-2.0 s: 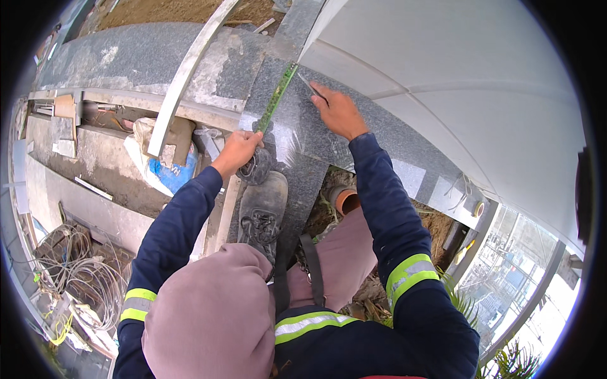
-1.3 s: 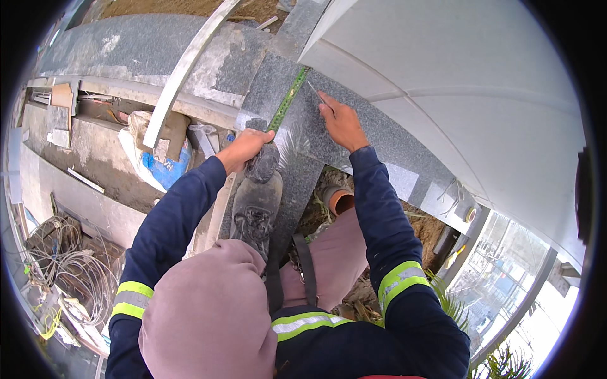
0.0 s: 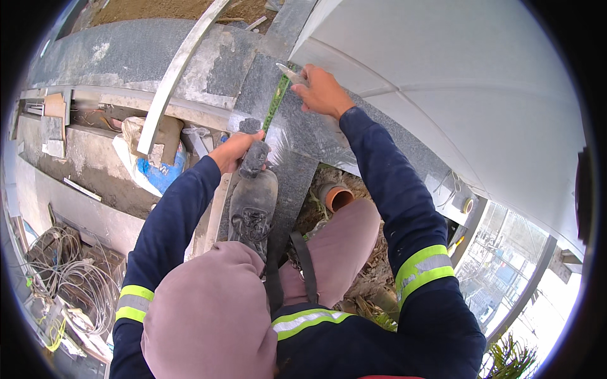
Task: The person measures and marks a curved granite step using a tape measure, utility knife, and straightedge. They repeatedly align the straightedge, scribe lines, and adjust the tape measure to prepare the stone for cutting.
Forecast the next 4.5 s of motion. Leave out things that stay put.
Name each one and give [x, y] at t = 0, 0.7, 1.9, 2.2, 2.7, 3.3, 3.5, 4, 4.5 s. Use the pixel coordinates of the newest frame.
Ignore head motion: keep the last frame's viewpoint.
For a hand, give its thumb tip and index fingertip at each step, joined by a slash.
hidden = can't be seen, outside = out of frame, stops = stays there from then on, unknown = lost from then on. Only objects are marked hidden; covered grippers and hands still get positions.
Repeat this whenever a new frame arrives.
tape measure with green blade: [255, 154] [274, 109] [267, 110] [269, 108] [263, 109] [270, 109] [272, 109] stops
flat pointed metal knife: [292, 75] [224, 81] [225, 62] [229, 60] [227, 59] [230, 60] [236, 61] [232, 58] [234, 52]
left hand: [261, 129]/[267, 148] [260, 132]/[262, 149] [257, 137]/[260, 160] [258, 135]/[260, 156] [245, 138]/[251, 151] [247, 148]/[253, 157] [247, 148]/[254, 158] [255, 140]/[258, 155] [259, 136]/[258, 157]
right hand: [295, 87]/[298, 85] [254, 65]/[252, 66] [263, 68]/[245, 57] [266, 65]/[250, 56] stops

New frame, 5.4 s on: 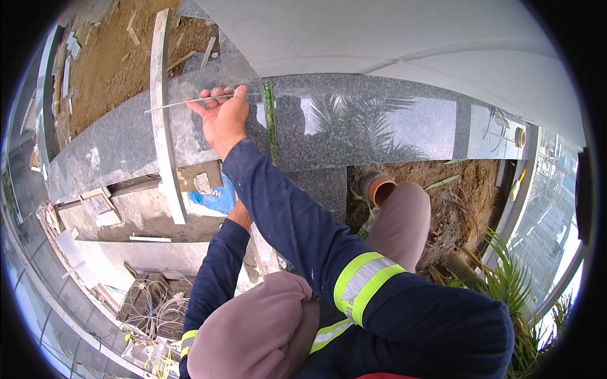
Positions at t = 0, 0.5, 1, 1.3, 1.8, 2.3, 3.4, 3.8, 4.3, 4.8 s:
tape measure with green blade: [271, 128] [273, 136] [242, 203] [204, 145] [187, 116] stops
flat pointed metal knife: [199, 99] [176, 131] [322, 174] [348, 199] [418, 222] [320, 236] [330, 155] [382, 157] [358, 179] [369, 185]
long aluminum straightedge: [159, 117] [159, 117] [159, 117] [159, 117] [161, 120] [157, 175] [305, 137] [340, 158] [333, 151] [333, 149]
left hand: [276, 167]/[285, 185] [274, 165]/[285, 178] [205, 172]/[239, 168] [180, 103]/[179, 107] [172, 132]/[148, 134] [189, 172]/[179, 171] [257, 145]/[239, 122] [275, 128]/[232, 94] [271, 129]/[224, 95] [267, 130]/[224, 95]
right hand: [245, 87]/[226, 92] [214, 101]/[190, 113] [311, 135]/[292, 164] [323, 194]/[327, 191] [411, 204]/[396, 204] [314, 262]/[321, 212] [336, 172]/[339, 136] [385, 167]/[391, 142] [363, 192]/[364, 171] [365, 198]/[366, 179]

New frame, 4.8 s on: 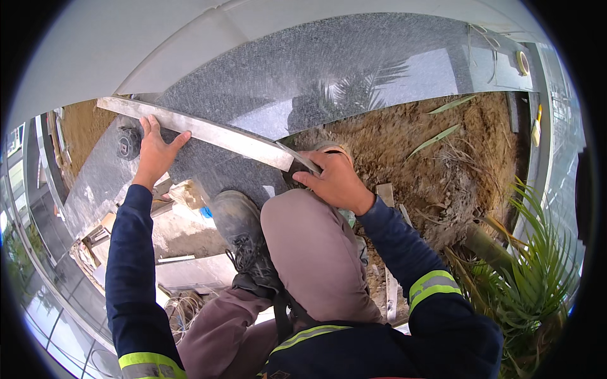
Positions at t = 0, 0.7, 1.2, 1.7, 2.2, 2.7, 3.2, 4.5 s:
flat pointed metal knife: [302, 160] [297, 143] [298, 143] [301, 140] [312, 138] [314, 139] [308, 134] [305, 138]
long aluminum straightedge: [209, 133] [204, 138] [191, 137] [190, 139] [178, 140] [194, 131] [170, 138] [175, 132]
right hand: [297, 177]/[300, 153] [289, 165]/[294, 152] [292, 165]/[298, 157] stops

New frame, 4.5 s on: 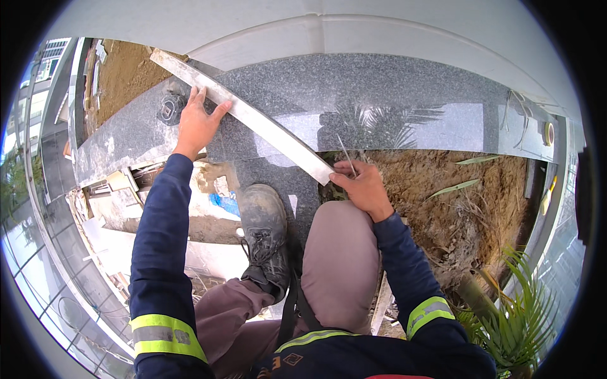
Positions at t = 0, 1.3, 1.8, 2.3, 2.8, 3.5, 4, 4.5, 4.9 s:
flat pointed metal knife: [347, 156] [346, 156] [348, 156] [347, 155] [346, 155] [348, 156] [345, 152] [332, 158] [337, 156]
left hand: [229, 106]/[199, 87] [211, 84]/[187, 79] [211, 84]/[185, 79] [212, 79]/[204, 80] [210, 82]/[202, 80] [222, 91]/[195, 76] [227, 95]/[196, 73] stops

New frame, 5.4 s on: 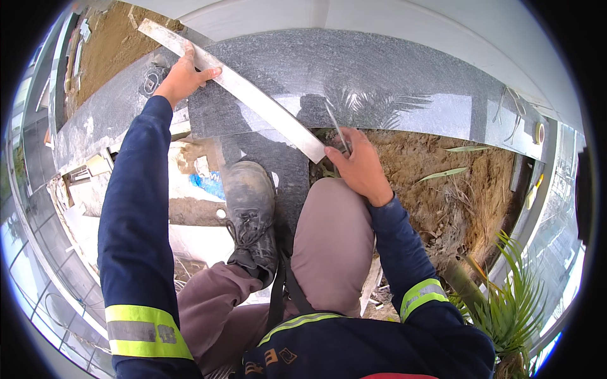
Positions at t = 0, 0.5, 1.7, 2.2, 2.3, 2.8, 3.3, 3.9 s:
flat pointed metal knife: [338, 128] [282, 78] hidden [305, 112] [284, 94] [301, 107] [317, 119] [319, 130]
long aluminum straightedge: [237, 85] [236, 83] [252, 97] [236, 84] [239, 82] [235, 82] [234, 83] [231, 86]
right hand: [332, 149]/[341, 131] [302, 110]/[294, 76] [284, 109]/[268, 90] [336, 131]/[309, 91] [313, 114]/[286, 78] [269, 94]/[250, 76] [357, 155]/[330, 118] [356, 164]/[329, 127]

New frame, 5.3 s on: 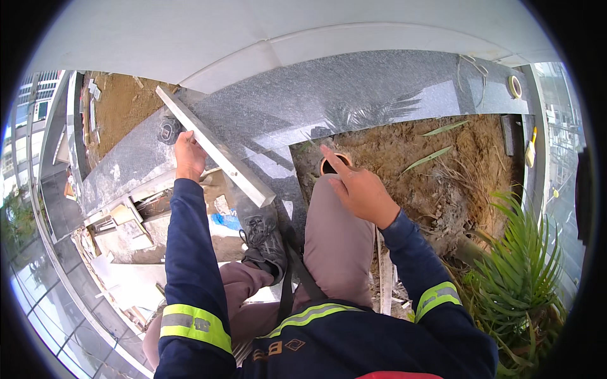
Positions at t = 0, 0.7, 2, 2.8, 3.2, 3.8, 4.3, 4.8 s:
flat pointed metal knife: [319, 148] [271, 169] [313, 137] [343, 125] [332, 151] [324, 153] [322, 151] [337, 143]
long aluminum straightedge: [211, 145] [229, 125] [226, 139] [229, 131] [236, 141] [239, 145] [239, 144] [229, 123]
left hand: [191, 128]/[197, 125] [225, 118]/[219, 126] [165, 120]/[154, 99] [199, 84]/[182, 82] [218, 102]/[198, 98] [222, 108]/[202, 104] [221, 107]/[204, 100] [210, 121]/[198, 113]
right hand: [334, 186]/[326, 147] [287, 195]/[284, 164] [329, 159]/[326, 137] [360, 154]/[363, 125] [348, 175]/[352, 170] [345, 172]/[345, 174] [342, 169]/[343, 170] [353, 164]/[354, 157]

